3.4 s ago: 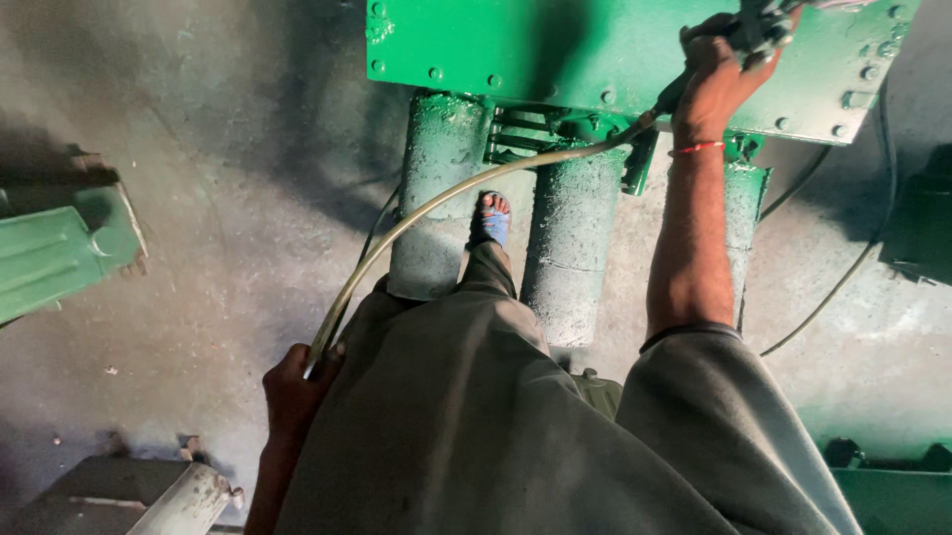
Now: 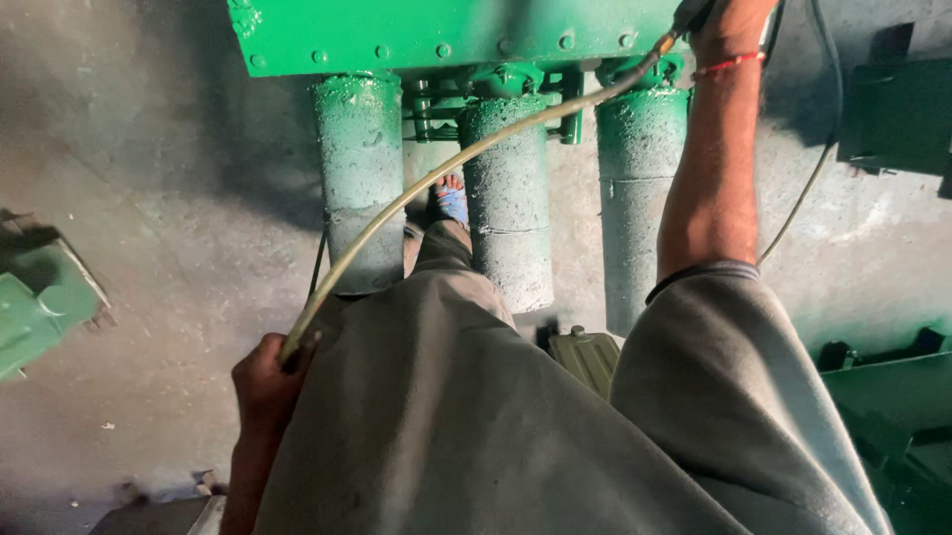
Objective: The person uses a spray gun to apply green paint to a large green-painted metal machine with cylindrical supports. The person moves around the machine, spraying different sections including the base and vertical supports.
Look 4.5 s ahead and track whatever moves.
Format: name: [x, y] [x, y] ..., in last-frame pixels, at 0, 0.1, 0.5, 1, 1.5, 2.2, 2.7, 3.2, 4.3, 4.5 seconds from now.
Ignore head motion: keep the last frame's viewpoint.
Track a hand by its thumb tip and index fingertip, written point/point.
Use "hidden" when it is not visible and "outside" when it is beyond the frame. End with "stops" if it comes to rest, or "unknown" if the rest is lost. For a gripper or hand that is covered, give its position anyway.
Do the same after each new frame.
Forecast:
paint spray gun with cup: hidden hidden [653, 47] [548, 116] [532, 123] [497, 248] [304, 228] [359, 142] [545, 199] [603, 220]
air hose: [424, 183] [432, 193] [417, 257] [453, 298] [457, 303] [794, 400] [445, 328] [438, 307] [511, 308] [721, 377]
left hand: [311, 344]/[290, 357] [296, 345]/[277, 363] [288, 388]/[273, 394] [324, 425]/[318, 421] [375, 391]/[373, 359] [540, 316]/[515, 268] [426, 280]/[377, 228] [412, 190]/[402, 182] [601, 248]/[586, 223] [660, 280]/[646, 251]

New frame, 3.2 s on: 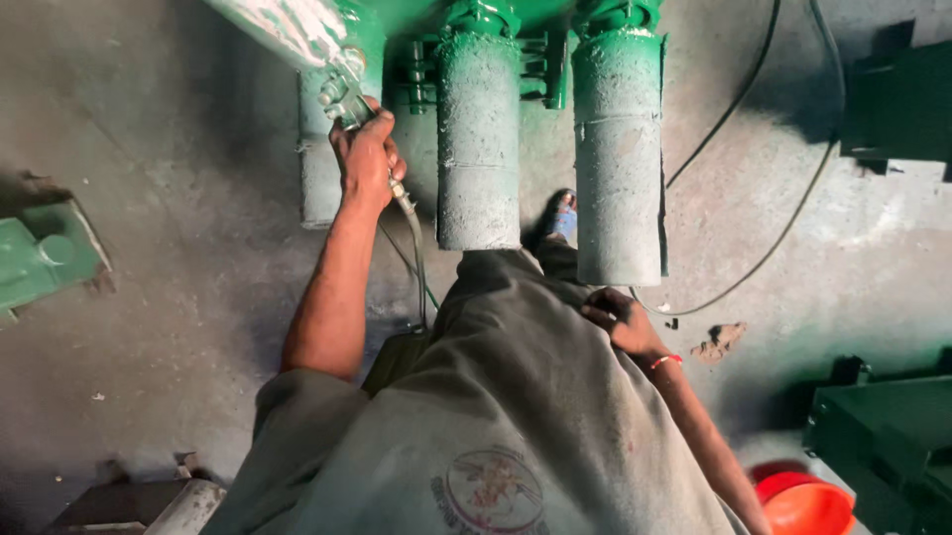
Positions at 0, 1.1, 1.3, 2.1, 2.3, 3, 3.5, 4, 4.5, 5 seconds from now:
paint spray gun with cup: [330, 62] [491, 94] [541, 102] [411, 13] outside outside outside outside outside outside
air hose: [421, 275] [498, 286] [677, 301] [576, 182] [569, 170] [572, 196] [564, 153] [568, 156] [567, 175] [572, 199]
left hand: [382, 119]/[372, 110] [554, 161]/[540, 135] [609, 187]/[594, 154] [497, 59]/[474, 40] [464, 40]/[440, 23] [514, 39]/[489, 19] outside outside outside [572, 6]/outside
right hand: [589, 310]/[591, 307] [725, 302]/[722, 292] [689, 308]/[678, 259] [680, 243]/[672, 240] [678, 202]/[669, 202] [810, 53]/[802, 48] [860, 81]/[850, 82] [841, 70]/[839, 69] [834, 64]/[828, 62] [827, 79]/[823, 77]

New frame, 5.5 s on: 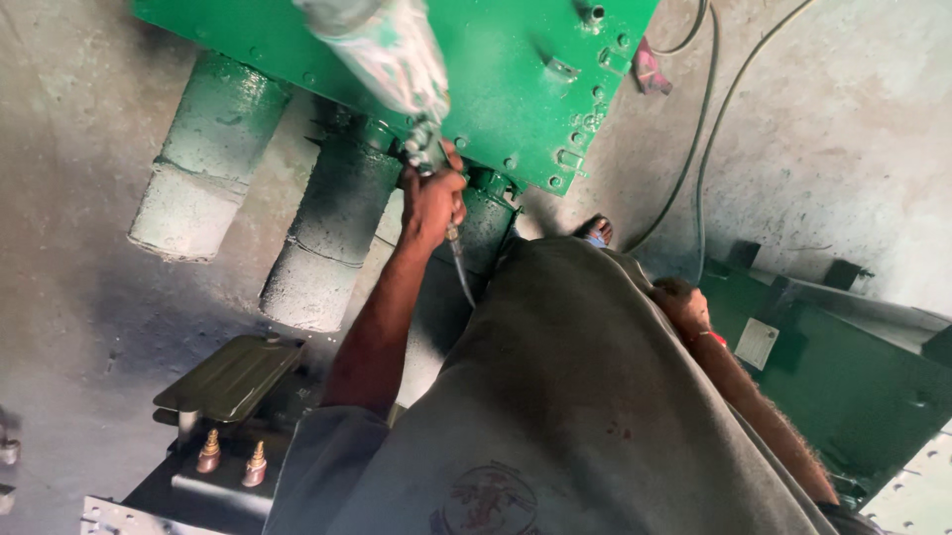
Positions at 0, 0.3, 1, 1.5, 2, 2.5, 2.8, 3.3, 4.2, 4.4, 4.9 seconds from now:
paint spray gun with cup: [419, 104] [387, 101] [400, 126] [426, 107] [465, 113] [541, 104] [544, 92] [588, 83] [595, 137] [585, 129] [598, 122]
air hose: [464, 282] [454, 281] [458, 297] [475, 280] [486, 281] [505, 265] [503, 263] [518, 259] [511, 310] [517, 302] [525, 278]
left hand: [453, 177]/[444, 145] [434, 177]/[425, 148] [445, 197]/[433, 165] [474, 190]/[466, 156] [502, 197]/[497, 168] [554, 180]/[554, 146] [558, 167]/[558, 135] [596, 153]/[588, 126] [608, 220]/[599, 187] [603, 213]/[596, 182] [611, 181]/[604, 166]
right hand: [652, 290]/[655, 284] [653, 291]/[657, 285] [653, 285]/[658, 277] [654, 291]/[657, 284] [655, 290]/[657, 284] [662, 292]/[665, 283] [667, 294]/[669, 287] [677, 285]/[677, 275] [677, 307]/[676, 299] [679, 298]/[678, 290] [694, 310]/[693, 303]

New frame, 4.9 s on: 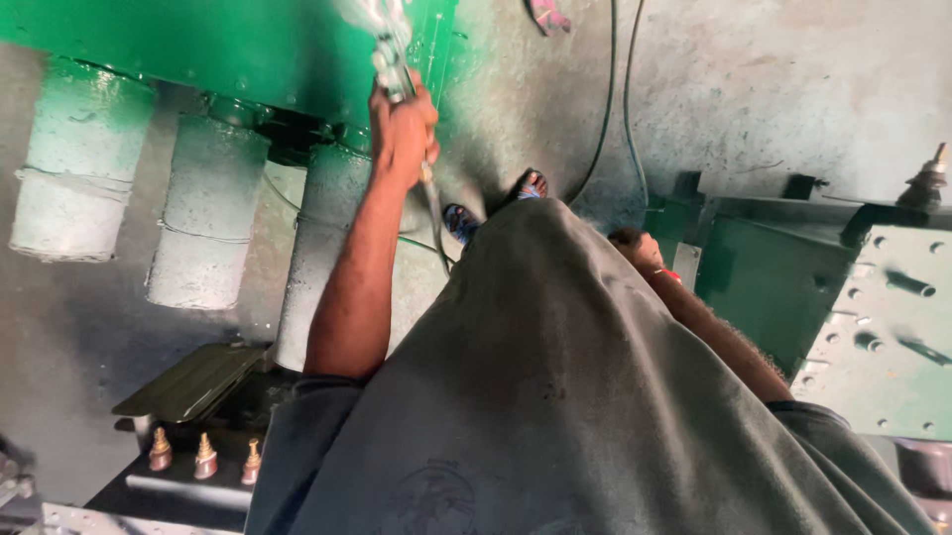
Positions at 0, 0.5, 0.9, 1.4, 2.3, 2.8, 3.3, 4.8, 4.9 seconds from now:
paint spray gun with cup: [390, 39] [365, 94] [340, 122] [373, 140] [365, 164] [386, 151] [471, 155] [320, 158] [296, 145]
air hose: [437, 235] [408, 278] [426, 285] [418, 309] [423, 314] [451, 302] [558, 196] [391, 318] [391, 311]
left hand: [426, 99]/[416, 85] [398, 166]/[388, 147] [393, 197]/[383, 171] [397, 203]/[388, 183] [395, 234]/[391, 222] [416, 212]/[409, 198] [491, 230]/[461, 199] [353, 218]/[350, 217] [342, 207]/[341, 210]
right hand: [607, 238]/[610, 233] [618, 254]/[623, 252] [609, 239]/[613, 232] [613, 243]/[617, 236] [598, 246]/[602, 240] [601, 248]/[607, 241] [618, 245]/[625, 240] [561, 240]/[566, 234] [557, 242]/[563, 237]

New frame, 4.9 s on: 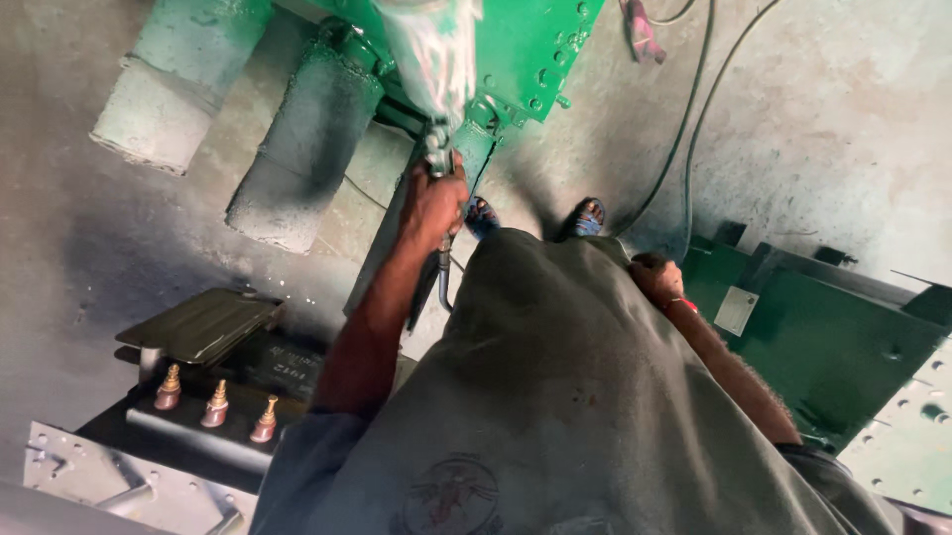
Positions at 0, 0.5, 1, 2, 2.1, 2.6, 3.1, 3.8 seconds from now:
paint spray gun with cup: [440, 107] [432, 89] [460, 71] [459, 64] [455, 55] [436, 21] [495, 34] [426, 45]
air hose: [443, 294] [430, 281] [450, 272] [447, 267] [445, 268] [449, 238] [467, 245] [464, 244]
left hand: [465, 180]/[463, 183] [445, 168]/[444, 144] [477, 154]/[472, 140] [469, 142]/[467, 125] [469, 144]/[468, 125] [466, 117]/[462, 90] [511, 123]/[507, 99] [471, 131]/[464, 105]
right hand: [631, 262]/[633, 257] [629, 267]/[632, 264] [630, 259]/[634, 254] [638, 262]/[641, 257] [636, 263]/[639, 258] [631, 268]/[634, 264] [631, 274]/[635, 268] [637, 247]/[642, 240]

